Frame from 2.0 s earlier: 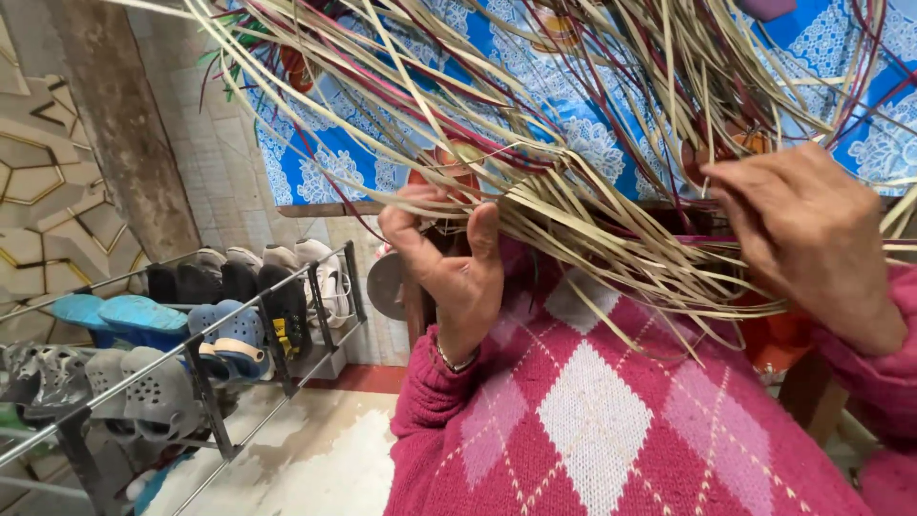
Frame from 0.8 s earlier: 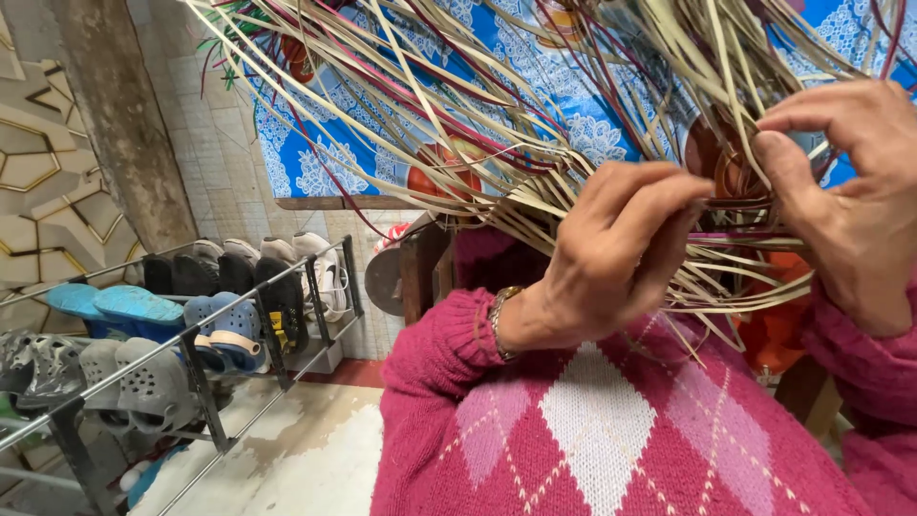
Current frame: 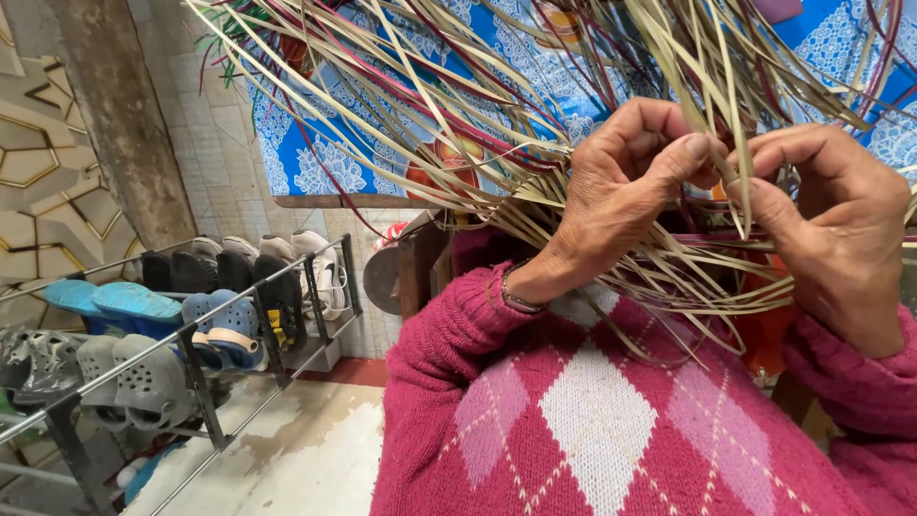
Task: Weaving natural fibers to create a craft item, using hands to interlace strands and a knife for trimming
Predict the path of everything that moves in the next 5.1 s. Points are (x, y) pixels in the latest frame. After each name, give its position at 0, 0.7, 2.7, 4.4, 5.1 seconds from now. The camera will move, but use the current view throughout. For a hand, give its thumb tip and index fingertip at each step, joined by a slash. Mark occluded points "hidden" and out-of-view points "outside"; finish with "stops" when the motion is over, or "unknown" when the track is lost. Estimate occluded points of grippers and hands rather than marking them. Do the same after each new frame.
knife with purple handle: (777, 9) (777, 9) (777, 9) (786, 22) (877, 29)
single pale fiber strip: (702, 122) (690, 129) (668, 123) hidden hidden
bundle of loose pale fiber strips: (705, 50) (714, 54) (711, 70) stops
left hand: (702, 141)/(691, 142) (690, 147)/(697, 138) (683, 188)/(673, 196) (744, 160)/(722, 154) (708, 171)/(696, 168)
right hand: (729, 174)/(756, 170) (782, 147)/(792, 138) (856, 19)/(838, 4) outside/(822, 29) (836, 56)/(809, 36)

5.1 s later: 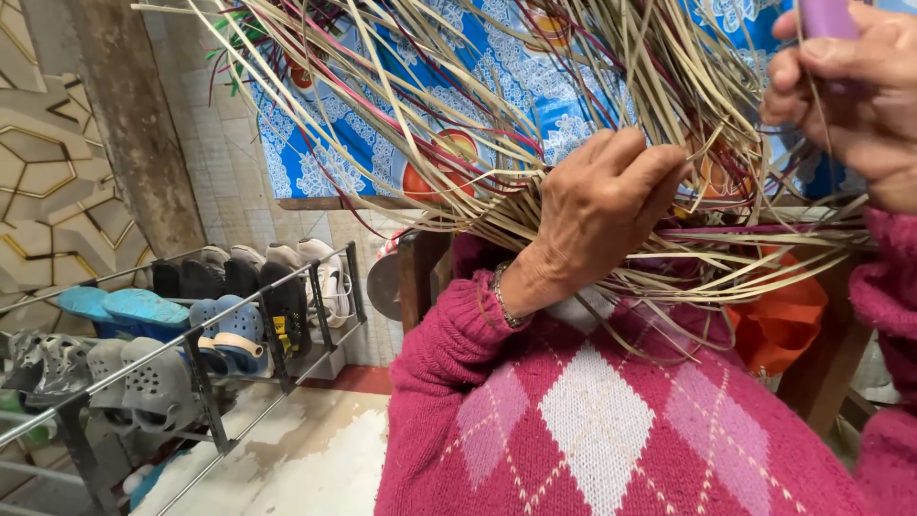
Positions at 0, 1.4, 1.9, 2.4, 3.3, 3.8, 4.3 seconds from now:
knife with purple handle: (827, 20) hidden hidden (710, 144) hidden hidden hidden
single pale fiber strip: hidden (834, 251) (766, 94) (801, 144) (773, 122) (683, 56) (604, 42)
left hand: (683, 161)/(673, 159) (672, 263)/(698, 248) (634, 175)/(645, 179) (670, 182)/(656, 190) (606, 124)/(605, 140) (419, 47)/(435, 67) (531, 97)/(542, 68)

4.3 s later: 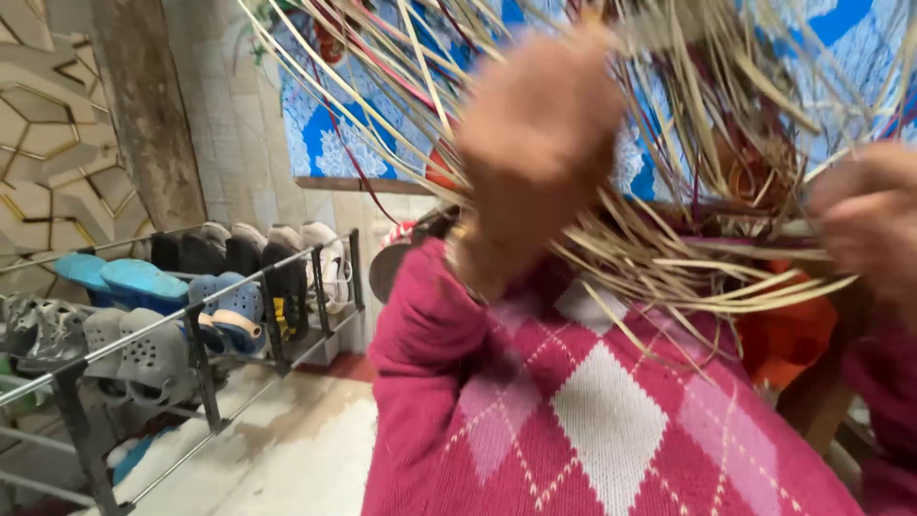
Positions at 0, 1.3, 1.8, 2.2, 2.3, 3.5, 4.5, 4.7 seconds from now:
knife with purple handle: hidden hidden hidden hidden (788, 194) (714, 110) (671, 198) (662, 215)
single pale fiber strip: (673, 20) (748, 77) (543, 22) (514, 11) (508, 9) (601, 146) (255, 142) (632, 185)
left hand: (591, 71)/(601, 45) (525, 106)/(539, 125) (451, 5)/(462, 36) outside/(381, 47) (416, 24)/(431, 27) (598, 146)/(622, 141) (210, 168)/(232, 162) (580, 268)/(603, 238)

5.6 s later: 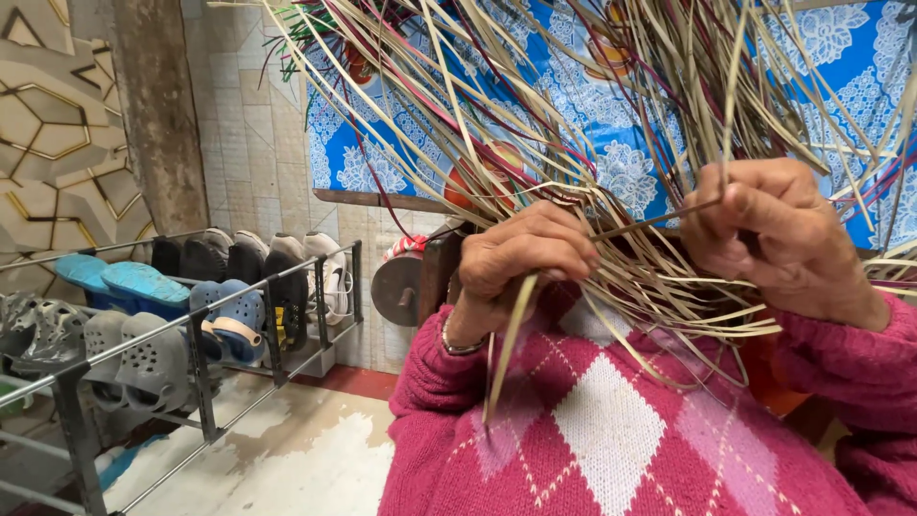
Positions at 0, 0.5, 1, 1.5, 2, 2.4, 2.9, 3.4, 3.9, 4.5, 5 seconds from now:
knife with purple handle: (724, 179) (854, 240) (801, 226) (660, 242) (751, 156) (798, 147) (839, 149) (861, 150) (776, 193) (801, 161) (850, 135)
single pale fiber strip: (616, 232) (561, 206) (520, 170) (675, 240) (588, 208) (569, 194) (653, 184) (668, 178) (668, 210) (704, 204) (721, 255)
left hand: (559, 276)/(586, 273) (433, 232)/(468, 235) (435, 239)/(477, 229) (592, 233)/(632, 236) (486, 216)/(515, 223) (377, 223)/(402, 228) (492, 324)/(494, 338) (612, 205)/(620, 186) (655, 209)/(667, 215) (697, 242)/(708, 231) (688, 294)/(702, 283)
right hand: (722, 199)/(736, 243) outside (848, 361)/(784, 270) (647, 259)/(642, 251) (774, 145)/(749, 212) (841, 109)/(804, 195) (868, 135)/(823, 198) (910, 102)/(840, 171) (686, 201)/(682, 200) (728, 164)/(721, 168) (845, 75)/(852, 70)

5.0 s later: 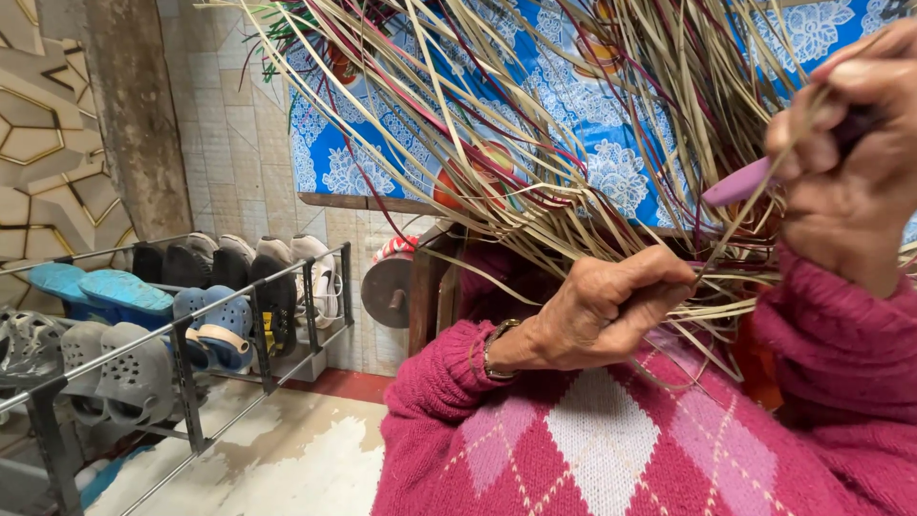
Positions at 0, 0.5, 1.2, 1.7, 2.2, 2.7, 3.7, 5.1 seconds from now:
knife with purple handle: (838, 136) (719, 243) (757, 284) (735, 250) (740, 268) (750, 288) (820, 346) (699, 195)
single pale fiber strip: (714, 258) (634, 198) (606, 219) (629, 205) (626, 235) (634, 245) (703, 273) (673, 243)
left hand: (681, 298)/(695, 287) (631, 222)/(628, 204) (561, 171)/(565, 174) (615, 193)/(638, 186) (605, 203)/(617, 209) (598, 198)/(614, 204) (470, 113)/(490, 122) (653, 266)/(648, 273)
right hand: (833, 76)/(840, 70) (641, 241)/(641, 225) (686, 303)/(686, 305) (661, 267)/(666, 268) (671, 289)/(685, 298) (685, 309)/(694, 321) (752, 367)/(748, 363) (714, 212)/(741, 247)

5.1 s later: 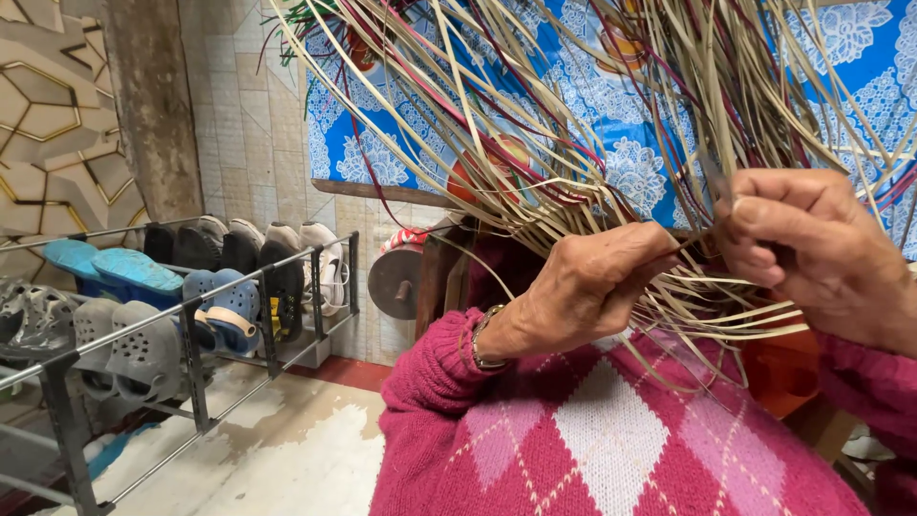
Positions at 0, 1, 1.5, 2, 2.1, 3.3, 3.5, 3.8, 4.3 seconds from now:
knife with purple handle: (719, 193) (729, 208) (735, 216) (704, 231) (701, 234) (740, 248) (745, 245) (753, 243) (773, 265)
single pale fiber strip: (691, 241) (665, 250) (647, 240) (648, 220) (645, 220) (672, 243) (669, 219) (674, 215) (688, 222)
left hand: (668, 264)/(663, 270) (598, 280)/(594, 290) (644, 269)/(641, 283) (642, 228)/(641, 229) (643, 229)/(636, 233) (671, 228)/(675, 222) (674, 227)/(675, 228) (676, 217)/(669, 222) (680, 193)/(664, 199)

